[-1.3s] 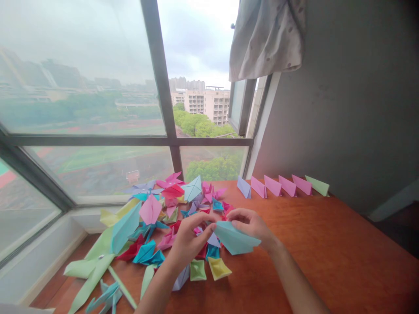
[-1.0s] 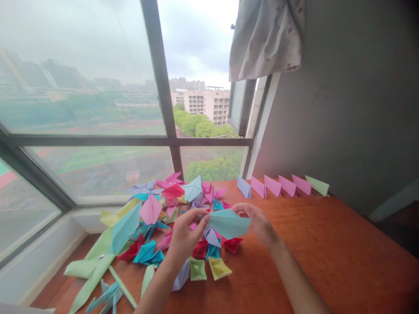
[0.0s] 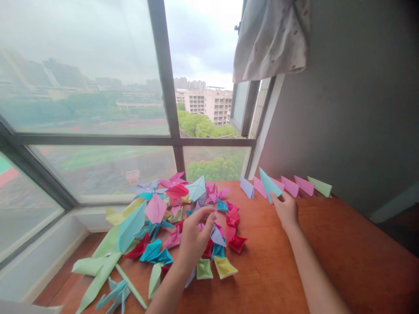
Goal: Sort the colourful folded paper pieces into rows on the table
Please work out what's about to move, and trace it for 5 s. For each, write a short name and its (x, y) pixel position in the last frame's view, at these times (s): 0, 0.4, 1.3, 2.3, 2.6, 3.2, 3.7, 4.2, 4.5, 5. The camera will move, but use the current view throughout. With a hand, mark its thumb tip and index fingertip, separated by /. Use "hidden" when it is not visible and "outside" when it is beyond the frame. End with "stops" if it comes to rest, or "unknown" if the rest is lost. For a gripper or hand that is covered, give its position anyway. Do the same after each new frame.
light blue paper plane: (270, 185) (259, 180) (253, 186) stops
light blue paper plane: (196, 188) (196, 188) (196, 188) (196, 188) (196, 188) (197, 188) (204, 188) (241, 203) (244, 204) (233, 223)
left hand: (214, 216)/(216, 212) (213, 216)/(217, 212) (212, 217)/(216, 213) (195, 209)/(196, 205) (195, 204)/(192, 197) (191, 199)/(186, 199) (199, 201)/(192, 194) (238, 244)/(257, 231) (233, 234)/(244, 224) (218, 223)/(215, 206)
right hand: (271, 193)/(270, 198) (265, 186)/(263, 187) (259, 190)/(257, 189) (248, 207)/(244, 207) (248, 207)/(244, 207) (247, 207)/(243, 207) (247, 206)/(243, 206) (250, 201)/(240, 200) (249, 203)/(242, 199) (238, 220)/(233, 218)

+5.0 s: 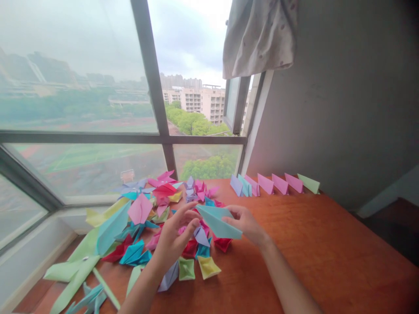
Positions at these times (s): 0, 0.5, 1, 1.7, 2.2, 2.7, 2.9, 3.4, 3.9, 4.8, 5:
light blue paper plane: (219, 222) (225, 237) (221, 232) (209, 219) (266, 179) (259, 183) stops
pink paper plane: (140, 209) (140, 209) (140, 209) (140, 209) (140, 209) (140, 209) (140, 209) (140, 209) (144, 206) (231, 217) (236, 224)
left hand: (201, 223)/(199, 205) (198, 226)/(203, 220) (198, 225)/(200, 224) (190, 216)/(189, 213) (194, 220)/(198, 217) (193, 220)/(198, 217) (193, 220)/(198, 217) (161, 208)/(163, 203) (140, 209)/(138, 214) (228, 243)/(228, 238) (207, 221)/(210, 214)
right hand: (223, 219)/(218, 217) (227, 233)/(222, 226) (226, 223)/(219, 218) (225, 218)/(223, 222) (273, 185)/(273, 188) (264, 188)/(265, 188) (268, 188)/(266, 185) (242, 209)/(240, 209) (244, 206)/(242, 207) (237, 208)/(229, 209) (232, 211)/(226, 209)

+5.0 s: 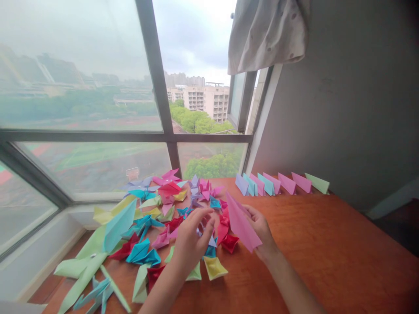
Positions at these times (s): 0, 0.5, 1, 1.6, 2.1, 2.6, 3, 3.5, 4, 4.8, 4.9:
pink paper plane: (243, 224) (238, 239) (223, 210) (225, 215) (230, 225) (270, 193) (286, 180) (283, 182) stops
left hand: (213, 221)/(216, 214) (217, 225)/(218, 223) (203, 215)/(204, 214) (207, 217)/(208, 214) (209, 215)/(209, 214) (210, 218)/(211, 214) (214, 220)/(215, 213) (214, 221)/(216, 214) (210, 219)/(214, 214) (170, 182)/(169, 178) (173, 182)/(170, 178)
right hand: (239, 211)/(232, 208) (235, 222)/(228, 223) (250, 212)/(242, 203) (244, 214)/(242, 216) (247, 222)/(244, 226) unknown

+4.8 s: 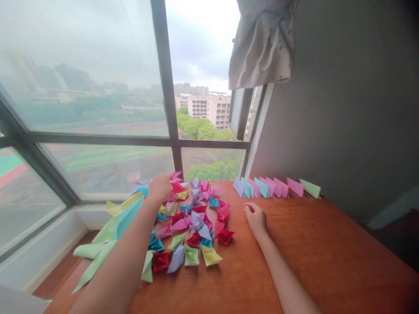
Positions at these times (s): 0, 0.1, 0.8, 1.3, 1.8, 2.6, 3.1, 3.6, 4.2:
red paper plane: (177, 187) (177, 186) (223, 206) (222, 210) (220, 205) (302, 171) (290, 186) stops
left hand: (175, 181)/(173, 177) (177, 181)/(174, 177) (217, 210)/(219, 213) (207, 207)/(210, 204) (205, 207)/(206, 204) (206, 211)/(209, 210) (205, 211)/(208, 208) (204, 210)/(208, 207) (156, 203)/(157, 199)
right hand: (247, 207)/(244, 206) (247, 207)/(244, 206) (234, 212)/(231, 201) (235, 208)/(232, 206) (236, 207)/(234, 207) (306, 183)/(307, 184) (295, 194)/(296, 195) (289, 194)/(289, 194) (249, 213)/(248, 209)

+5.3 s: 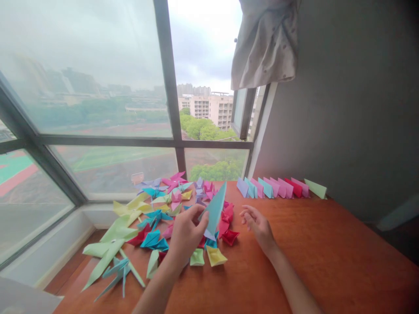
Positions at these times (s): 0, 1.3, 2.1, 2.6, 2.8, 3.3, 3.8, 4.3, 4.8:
light blue paper plane: (215, 210) (238, 221) (225, 213) (239, 210) (284, 187) (319, 182) (312, 186) stops
left hand: (206, 212)/(206, 218) (214, 217)/(215, 204) (207, 215)/(209, 211) (208, 214)/(209, 211) (212, 217)/(214, 214) (217, 226)/(222, 220) (220, 229)/(225, 223) (218, 228)/(224, 223) (221, 231)/(228, 227)
right hand: (246, 215)/(242, 209) (243, 221)/(238, 222) (249, 220)/(244, 211) (255, 214)/(254, 218) (292, 199)/(293, 202) (326, 189)/(326, 189) (319, 193)/(317, 191) (287, 201)/(286, 195) (234, 222)/(233, 212)

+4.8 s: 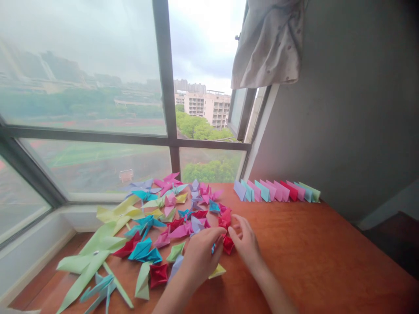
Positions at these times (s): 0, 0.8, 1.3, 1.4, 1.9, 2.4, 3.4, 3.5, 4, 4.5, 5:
coral red paper butterfly: (225, 219) (223, 225) (222, 231) (222, 231) (222, 231) (223, 230) (221, 229) (222, 228) (224, 226) (227, 219) (215, 254)
left hand: (220, 240)/(227, 236) (216, 296)/(230, 289) (203, 292)/(216, 273) (202, 291)/(213, 272) (204, 300)/(216, 283) (207, 299)/(217, 295) (208, 298)/(217, 296) (208, 298)/(217, 297) (207, 295)/(217, 291) (206, 293)/(214, 288) (206, 282)/(212, 283)
right hand: (232, 229)/(232, 218) (230, 235)/(226, 230) (231, 232)/(227, 232) (231, 232)/(227, 232) (230, 236)/(227, 242) (227, 241)/(226, 245) (232, 234)/(229, 223) (233, 232)/(231, 221) (234, 231)/(232, 220) (241, 228)/(238, 216) (232, 246)/(224, 239)

